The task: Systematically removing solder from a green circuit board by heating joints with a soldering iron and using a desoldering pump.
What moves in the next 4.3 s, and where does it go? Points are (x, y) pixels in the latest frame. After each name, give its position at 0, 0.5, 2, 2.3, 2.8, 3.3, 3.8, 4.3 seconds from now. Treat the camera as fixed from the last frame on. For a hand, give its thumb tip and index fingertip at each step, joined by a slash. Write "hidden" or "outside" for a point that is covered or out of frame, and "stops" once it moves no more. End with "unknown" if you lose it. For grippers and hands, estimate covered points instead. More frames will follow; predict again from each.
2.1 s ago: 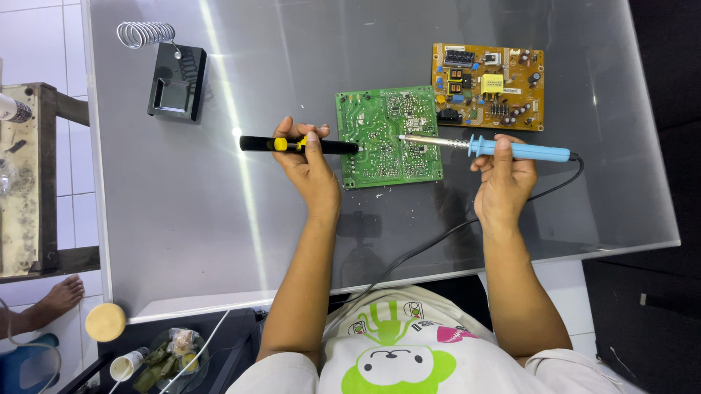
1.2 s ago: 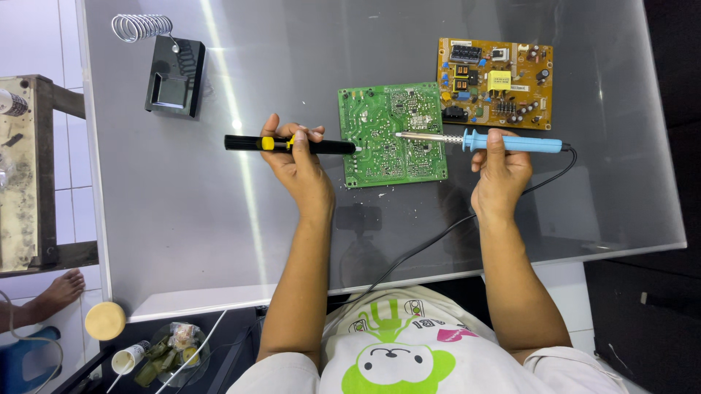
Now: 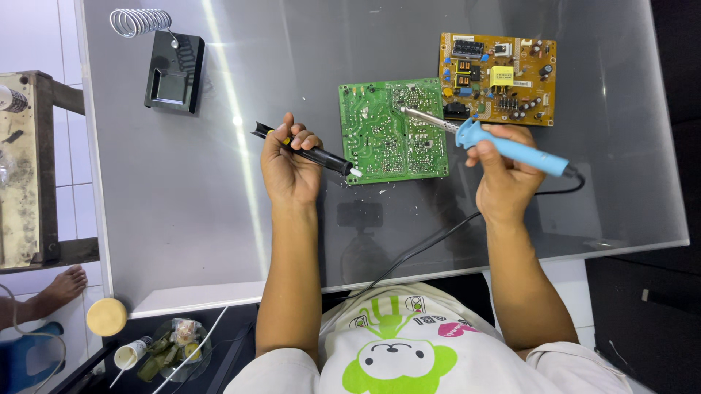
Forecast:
black and yellow desoldering pump: (307, 150) (323, 156) (345, 160) (345, 160) (345, 159) (345, 161) (345, 161) (322, 115)
blue-handled soldering iron: (482, 138) (403, 163) (481, 131) (481, 132) (481, 130) (481, 130) (482, 117) (482, 122)
left hand: (288, 128)/(288, 117) (297, 135)/(300, 123) (364, 188)/(339, 153) (364, 188)/(339, 153) (364, 187)/(340, 152) (365, 187)/(340, 153) (366, 188)/(340, 153) (337, 105)/(298, 82)
right hand: (480, 139)/(492, 132) (391, 184)/(386, 183) (508, 117)/(502, 120) (508, 116)/(503, 119) (507, 116)/(503, 119) (506, 116)/(500, 118) (502, 100)/(501, 103) (501, 108)/(501, 109)

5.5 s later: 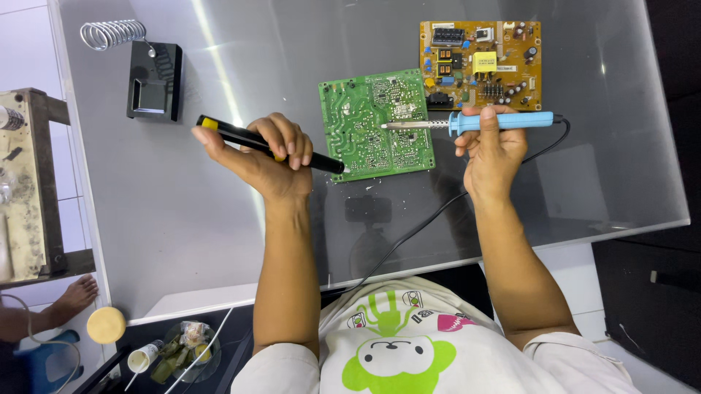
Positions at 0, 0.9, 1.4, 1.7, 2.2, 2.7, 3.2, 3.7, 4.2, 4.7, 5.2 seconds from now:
black and yellow desoldering pump: (274, 147) (275, 149) (264, 153) (270, 157) (287, 150) (327, 218) (377, 195) (314, 160) (310, 147) (313, 148) (279, 140)
blue-handled soldering iron: (469, 123) (470, 127) (469, 130) (466, 129) (452, 137) (367, 136) (363, 130) (387, 126) (471, 132) (463, 126) (465, 119)
left hand: (198, 139)/(277, 156) (201, 137)/(257, 128) (178, 144)/(267, 140) (222, 126)/(259, 105) (212, 131)/(252, 109) (325, 277)/(373, 188) (388, 193)/(354, 154) (324, 167)/(326, 119) (323, 138)/(314, 122) (328, 139)/(318, 122) (261, 129)/(253, 118)
right hand: (489, 108)/(489, 109) (492, 113)/(493, 114) (492, 117)/(492, 117) (487, 118)/(488, 118) (453, 144)/(464, 141) (354, 188)/(357, 151) (360, 170)/(361, 157) (385, 150)/(390, 133) (510, 123)/(501, 123) (499, 115)/(493, 116) (499, 103)/(494, 105)

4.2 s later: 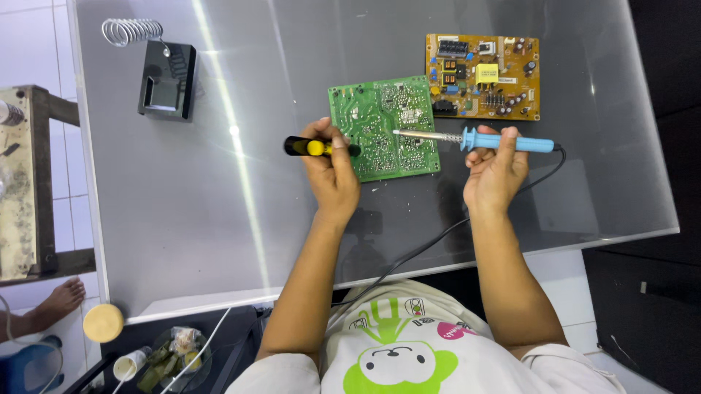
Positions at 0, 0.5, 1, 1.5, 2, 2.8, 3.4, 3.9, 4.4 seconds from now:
black and yellow desoldering pump: (324, 148) (327, 149) (291, 141) (293, 142) (300, 151) (300, 156) (304, 158) (309, 160) (281, 140)
blue-handled soldering iron: (476, 140) (469, 134) (470, 127) (472, 119) (413, 144) (403, 149) (407, 153) (407, 152) (486, 116)
left hand: (337, 140)/(329, 123) (341, 140)/(333, 124) (275, 129)/(267, 119) (266, 128)/(266, 117) (266, 140)/(259, 106) (268, 146)/(259, 114) (276, 148)/(268, 118) (278, 147)/(275, 124) (278, 128)/(251, 113)
right hand: (514, 132)/(505, 131) (504, 124)/(497, 125) (503, 113)/(498, 115) (499, 105)/(502, 105) (395, 169)/(398, 159) (398, 171)/(398, 169) (403, 168)/(406, 175) (402, 165)/(405, 174) (523, 111)/(525, 104)

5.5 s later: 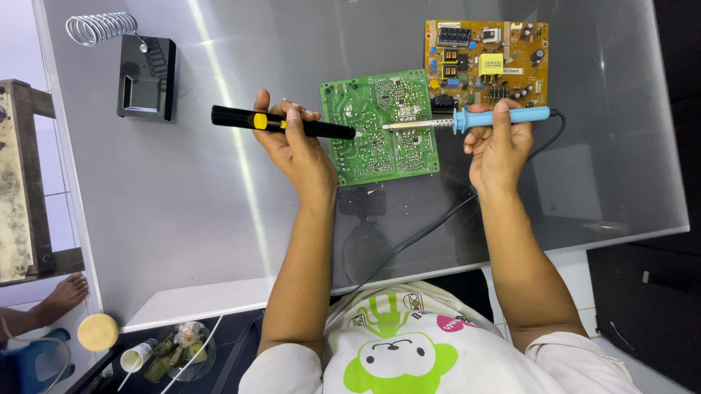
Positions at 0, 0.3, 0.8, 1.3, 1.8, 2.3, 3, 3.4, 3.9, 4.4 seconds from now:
black and yellow desoldering pump: (287, 125) (297, 115) (308, 109) (332, 104) (270, 151) (256, 146) (286, 130) (285, 125) (292, 121) (297, 116)
blue-handled soldering iron: (469, 119) (467, 113) (468, 111) (491, 114) (478, 123) (482, 122) (478, 125) (474, 123) stops
left hand: (292, 112)/(263, 97) (301, 104)/(274, 88) (315, 97)/(289, 82) (346, 97)/(322, 72) (188, 161)/(285, 167) (209, 129)/(220, 111) (257, 116)/(254, 103) (269, 111)/(256, 105) (279, 108)/(260, 102) (289, 103)/(266, 94)
right hand: (503, 105)/(504, 103) (499, 98)/(502, 92) (496, 93)/(502, 83) (526, 103)/(527, 98) (513, 112)/(518, 104) (519, 112)/(521, 104) (518, 114)/(518, 109) (513, 112)/(512, 109) (509, 112)/(507, 109) (506, 107)/(510, 101)

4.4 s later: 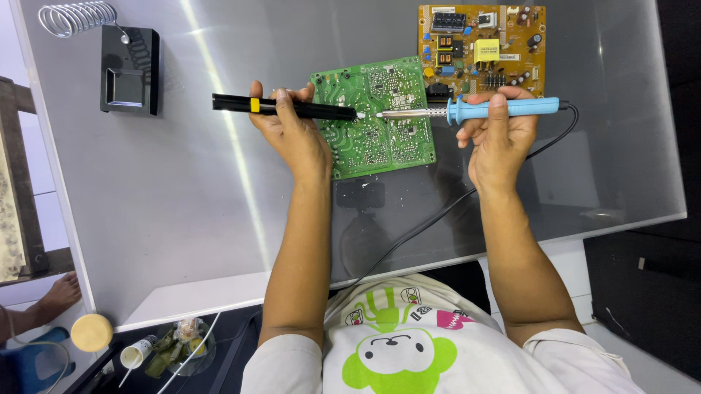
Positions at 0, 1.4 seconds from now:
left hand: (280, 94)/(255, 86) (297, 88)/(268, 74)
right hand: (504, 95)/(507, 89) (487, 97)/(495, 86)

